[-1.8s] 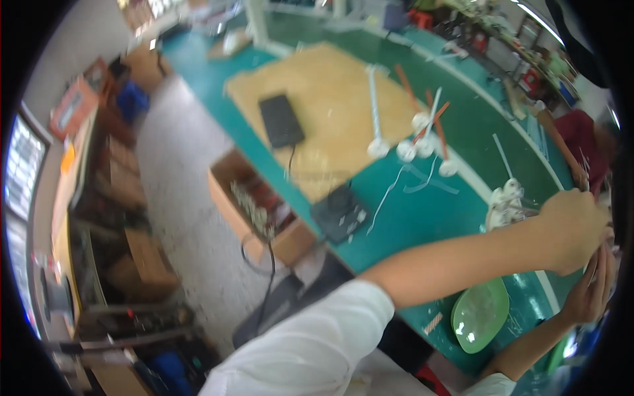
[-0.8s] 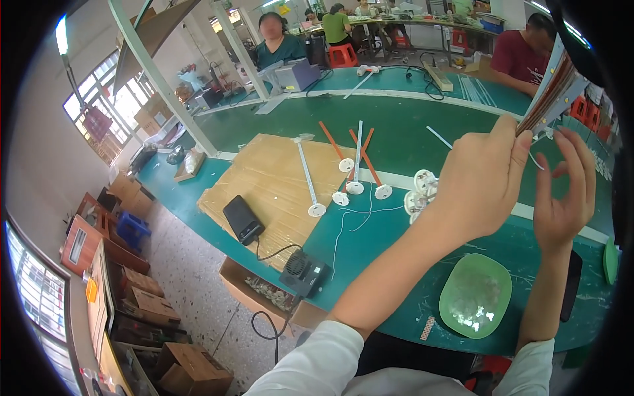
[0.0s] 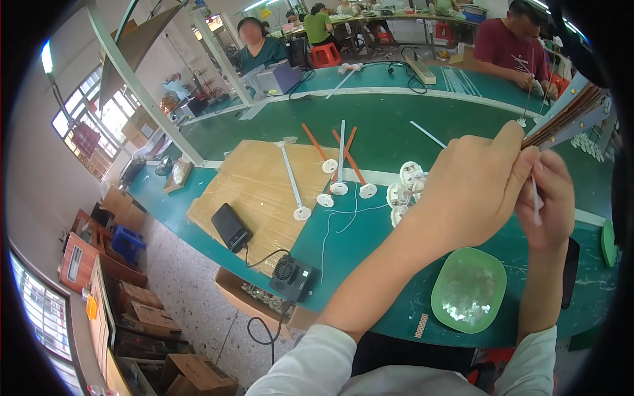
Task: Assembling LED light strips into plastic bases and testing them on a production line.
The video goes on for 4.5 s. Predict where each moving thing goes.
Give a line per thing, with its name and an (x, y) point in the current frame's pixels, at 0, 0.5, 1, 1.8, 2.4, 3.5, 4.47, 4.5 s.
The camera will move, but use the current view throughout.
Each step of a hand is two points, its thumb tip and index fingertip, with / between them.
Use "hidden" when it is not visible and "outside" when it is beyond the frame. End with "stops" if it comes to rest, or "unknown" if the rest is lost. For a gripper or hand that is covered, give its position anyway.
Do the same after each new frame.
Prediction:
bundle of LED strips with white bases: (495, 160) (486, 152) (496, 164) (502, 159) (539, 237) (322, 101) (256, 180) (256, 180)
white twist tie: (536, 196) (524, 181) (526, 179) (532, 162) hidden hidden hidden hidden
left hand: (527, 149)/(509, 159) (511, 136)/(502, 140) (524, 152)/(519, 141) (518, 146)/(516, 131) (557, 205)/(550, 245) (320, 52)/(333, 68) (236, 148)/(226, 139) (231, 156)/(221, 146)
right hand: (536, 152)/(524, 164) (518, 154)/(525, 142) (535, 160)/(523, 167) (513, 166)/(520, 161) (558, 241)/(562, 189) (440, 185)/(443, 184) (477, 256)/(468, 244) (478, 250)/(471, 238)

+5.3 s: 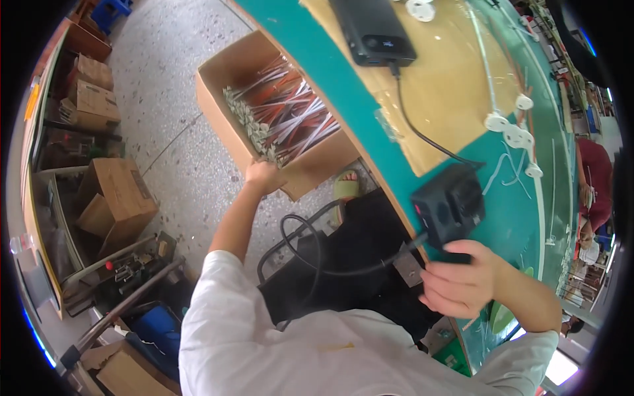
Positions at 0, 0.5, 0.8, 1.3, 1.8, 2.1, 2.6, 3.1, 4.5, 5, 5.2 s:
cardboard box of LED strips: (272, 114) (282, 129) (274, 145) (276, 145) (256, 160) (253, 161) (262, 159) (262, 157) (249, 86) (207, 34) (210, 49)
black device with fan vent: (449, 206) (449, 206) (463, 152) (456, 146) (444, 190) (447, 199) (444, 190) (441, 190) (465, 211) (451, 204) (447, 198)
left hand: (283, 180)/(275, 174) (272, 216)/(272, 217) (284, 230)/(274, 228) (288, 230)/(277, 225) (268, 242)/(262, 233) (267, 234)/(260, 230) (291, 203)/(286, 198) (286, 196)/(283, 188) (261, 144)/(261, 144) (239, 73)/(236, 78) (235, 91)/(232, 93)
right hand: (428, 292)/(435, 290) (453, 289)/(465, 278) (455, 203)/(496, 136) (451, 186)/(484, 140) (418, 230)/(448, 188) (415, 239)/(455, 191) (408, 231)/(455, 183) (404, 232)/(453, 184) (431, 261)/(480, 205) (414, 249)/(459, 190) (412, 235)/(452, 175)

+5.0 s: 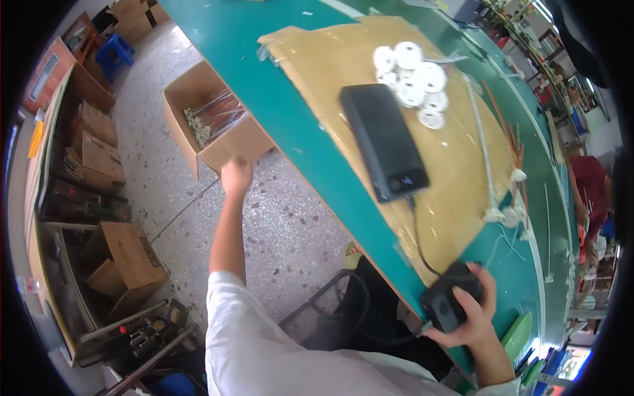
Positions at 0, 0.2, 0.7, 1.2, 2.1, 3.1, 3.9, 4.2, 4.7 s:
cardboard box of LED strips: (213, 119) (224, 138) stops
LED strip with white base: (548, 233) (548, 233) (548, 233) (548, 233) (548, 219) (556, 123) hidden hidden hidden
LED strip with white base: (482, 153) (482, 153) (482, 153) (482, 153) (482, 153) (482, 153) (482, 153) (482, 153) (495, 105)
LED strip with white base: (518, 169) (518, 169) (518, 169) (518, 169) (518, 169) hidden (574, 174) (546, 141) (485, 142)
LED strip with white base: (515, 182) (515, 182) (515, 182) (515, 182) (515, 182) (531, 183) (562, 193) hidden hidden
left hand: (248, 159)/(244, 163) (248, 187)/(244, 187) (533, 295)/(532, 284) (539, 222)/(535, 214) (530, 280)/(528, 274) (533, 276)/(537, 269) (530, 275)/(531, 269) (549, 281)/(556, 271) (527, 281)/(526, 275)
right hand: (421, 332)/(457, 290) (419, 325)/(451, 284) outside (521, 361)/(522, 362) (546, 227)/(546, 230) (540, 128)/(537, 133) (565, 158)/(560, 157) (543, 102)/(538, 110) (474, 131)/(474, 130)

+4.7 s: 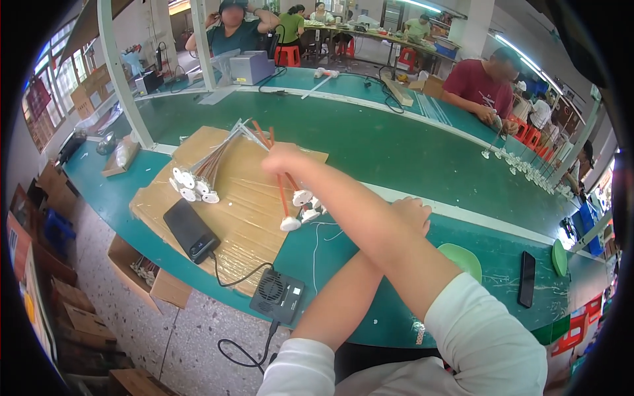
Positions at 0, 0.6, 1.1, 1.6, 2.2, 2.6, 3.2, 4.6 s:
LED strip with white base: (260, 144) (271, 161) hidden hidden hidden hidden hidden hidden
LED strip with white base: (285, 168) (272, 131) (293, 161) (313, 163) stops
left hand: (426, 222)/(421, 219) (425, 220)/(419, 218) (425, 222)/(419, 218) (427, 221)/(421, 216) (421, 221)/(418, 216) (432, 224)/(430, 220) (425, 223)/(415, 221) (416, 220)/(407, 219)
right hand: (269, 170)/(276, 167) (254, 133)/(261, 142) (278, 161)/(285, 157) (300, 157)/(327, 132) (296, 150)/(308, 134) (295, 141)/(304, 138) (502, 214)/(504, 222) (472, 247)/(479, 250)

